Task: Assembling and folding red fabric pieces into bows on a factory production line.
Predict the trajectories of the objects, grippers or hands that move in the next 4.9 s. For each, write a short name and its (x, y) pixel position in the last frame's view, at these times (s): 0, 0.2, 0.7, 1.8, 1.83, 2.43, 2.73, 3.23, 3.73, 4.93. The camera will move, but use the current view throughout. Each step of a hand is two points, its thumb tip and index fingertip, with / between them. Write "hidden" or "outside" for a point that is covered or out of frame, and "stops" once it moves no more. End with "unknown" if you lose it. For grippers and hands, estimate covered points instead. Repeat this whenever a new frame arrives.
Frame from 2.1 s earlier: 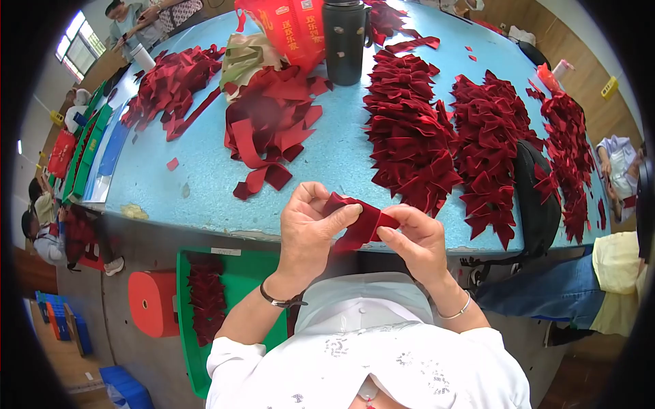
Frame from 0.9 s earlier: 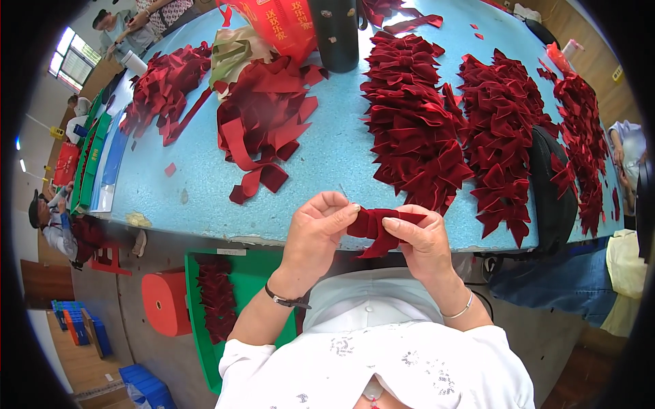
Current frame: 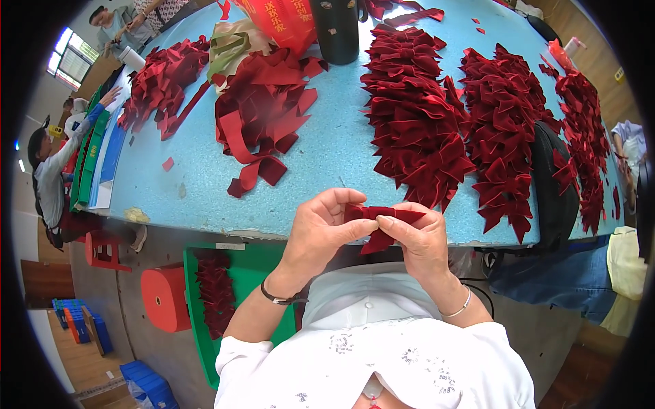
dark red velvet ribbon bow: (377, 219) (374, 223) (393, 206) (395, 193) (395, 194) (393, 191) (385, 196) (382, 202) (380, 209) (367, 225)
left hand: (370, 218)/(366, 198) (365, 221)/(360, 202) (346, 220)/(335, 208) (378, 248)/(386, 241) (379, 250)/(387, 243) (367, 267)/(371, 260) (362, 261)/(364, 250) (368, 269)/(363, 262) (372, 252)/(366, 241) (346, 229)/(357, 214)
right hand: (385, 221)/(384, 214) (383, 226)/(381, 217) (401, 203)/(399, 194) (410, 184)/(407, 178) (409, 184)/(407, 178) (407, 180)/(406, 172) (398, 186)/(396, 176) (390, 195)/(388, 184) (390, 214)/(390, 198) (389, 226)/(377, 219)

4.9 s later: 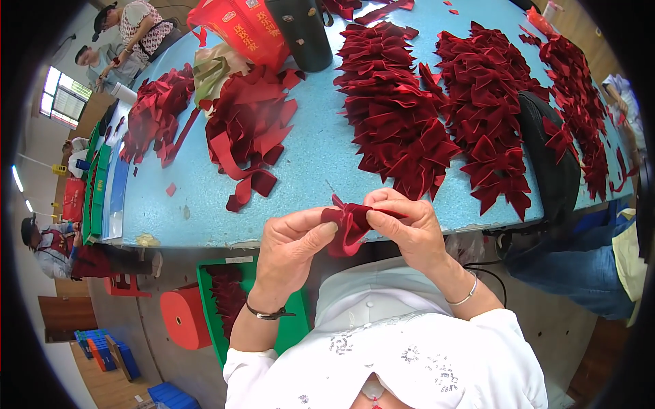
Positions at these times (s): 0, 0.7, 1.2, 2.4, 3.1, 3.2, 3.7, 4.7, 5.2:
dark red velvet ribbon bow: (351, 222) (350, 223) (356, 224) (356, 225) (355, 224) (357, 224) (357, 227) (360, 218) (363, 213)

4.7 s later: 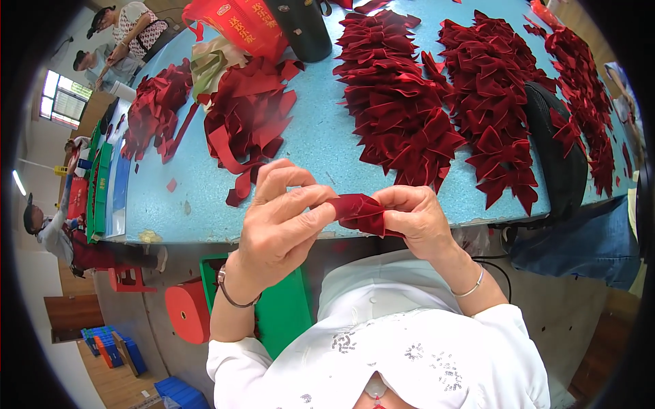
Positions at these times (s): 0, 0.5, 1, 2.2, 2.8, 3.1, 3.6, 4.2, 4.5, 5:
dark red velvet ribbon bow: (361, 213) (364, 208) (364, 209) (364, 215) (368, 218) (371, 223) (363, 215) (363, 208) (365, 205) (370, 201)
left hand: (332, 222)/(330, 208) (326, 225)/(334, 214) (338, 231)/(341, 219) (351, 217)/(346, 204) (354, 219)/(352, 208) (351, 234)/(362, 209) (334, 230)/(343, 217) (345, 225)/(350, 217) (355, 228)/(352, 217) (367, 225)/(358, 214)
right hand: (378, 215)/(366, 205) (380, 209)/(368, 199) (381, 210)/(369, 199) (376, 215)/(365, 207) (376, 218)/(364, 208) (379, 217)/(368, 209) (380, 217)/(366, 207) (377, 212)/(366, 200) (378, 211)/(369, 196) (381, 210)/(373, 194)

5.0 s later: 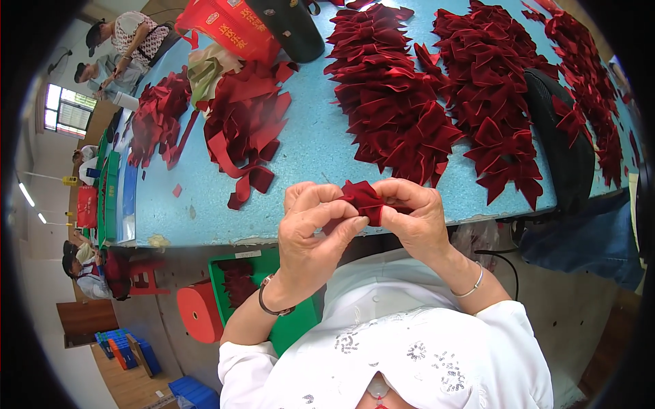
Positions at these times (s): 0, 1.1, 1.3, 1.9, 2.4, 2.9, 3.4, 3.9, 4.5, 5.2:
left hand: (360, 226)/(351, 215) (364, 227)/(357, 217) (354, 229)/(351, 217) (336, 219)/(346, 210) (346, 219)/(347, 212) (360, 219)/(354, 211) (372, 227)/(358, 218) (367, 229)/(355, 221) (363, 216)/(353, 212) (367, 221)/(360, 209)

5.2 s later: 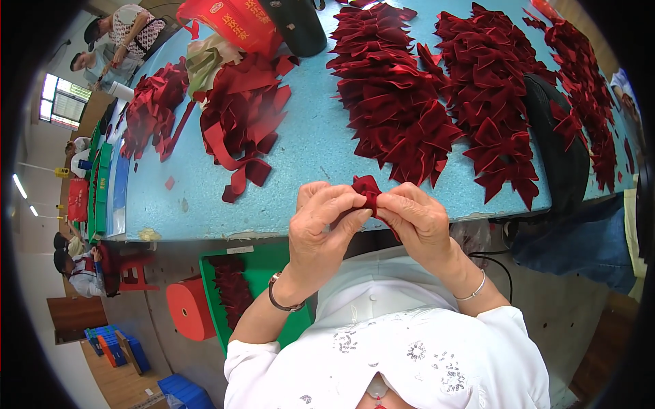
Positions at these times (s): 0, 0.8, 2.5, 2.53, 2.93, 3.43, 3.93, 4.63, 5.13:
dark red velvet ribbon bow: (368, 196) (369, 199) (374, 210) (375, 210) (371, 209) (374, 210) (373, 213) (369, 205) (373, 210)
left hand: (368, 215)/(361, 203) (362, 214)/(359, 204) (352, 216)/(354, 207) (352, 216)/(353, 208) (351, 215)/(353, 205) (368, 224)/(360, 203) (364, 220)/(335, 209) (363, 217)/(335, 211) (363, 216)/(328, 219)
right hand: (381, 211)/(379, 199) (380, 210)/(375, 199) (390, 227)/(389, 217) (391, 229)/(391, 217) (387, 224)/(382, 211) (391, 221)/(385, 210) (393, 224)/(387, 215) (391, 222)/(385, 210) (391, 221)/(387, 217)

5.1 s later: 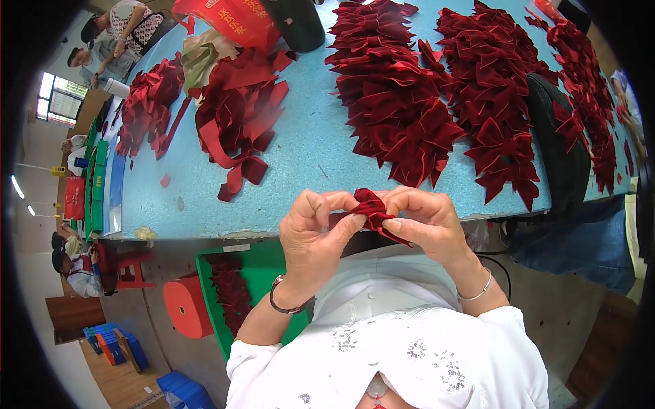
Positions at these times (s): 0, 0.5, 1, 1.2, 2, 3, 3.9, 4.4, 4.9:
left hand: (361, 217)/(325, 220) (354, 214)/(324, 209) (364, 218)/(334, 212) (361, 220)/(331, 214) (370, 226)/(371, 209) (361, 224)/(366, 208) (369, 234)/(368, 220) (369, 231)/(365, 219) (370, 234)/(369, 224)

